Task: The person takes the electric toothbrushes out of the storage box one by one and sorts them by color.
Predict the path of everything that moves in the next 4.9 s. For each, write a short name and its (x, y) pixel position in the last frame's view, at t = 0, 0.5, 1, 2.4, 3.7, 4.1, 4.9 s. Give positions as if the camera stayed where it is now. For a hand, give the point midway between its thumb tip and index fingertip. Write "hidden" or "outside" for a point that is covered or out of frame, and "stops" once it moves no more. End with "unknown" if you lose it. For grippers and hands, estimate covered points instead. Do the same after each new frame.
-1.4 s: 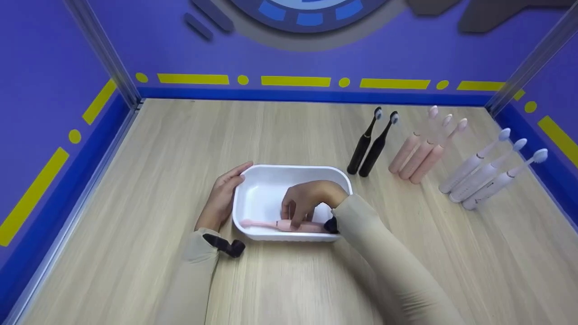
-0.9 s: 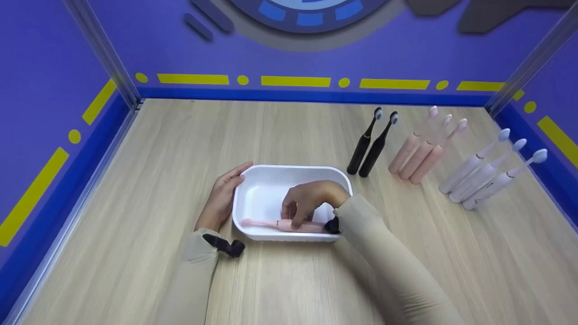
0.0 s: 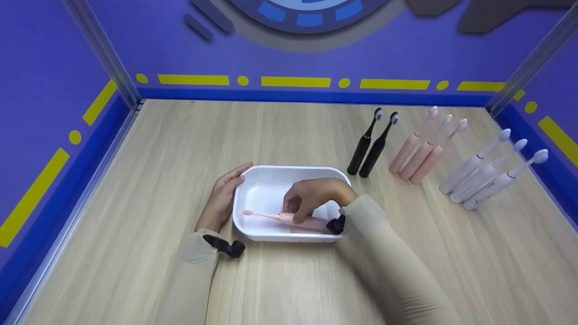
pink electric toothbrush: (291, 219) (290, 209) (291, 199) (327, 166) (376, 151) (390, 149) (399, 151)
right hand: (296, 223) (294, 212) (293, 202) (331, 170) (381, 157) (395, 154) (403, 155)

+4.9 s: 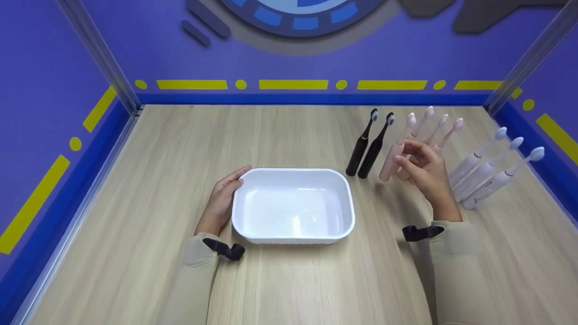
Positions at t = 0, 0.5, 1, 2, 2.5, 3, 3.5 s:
right hand: (400, 155) (401, 158) (403, 159) (407, 157) (409, 158) (410, 157) (418, 153)

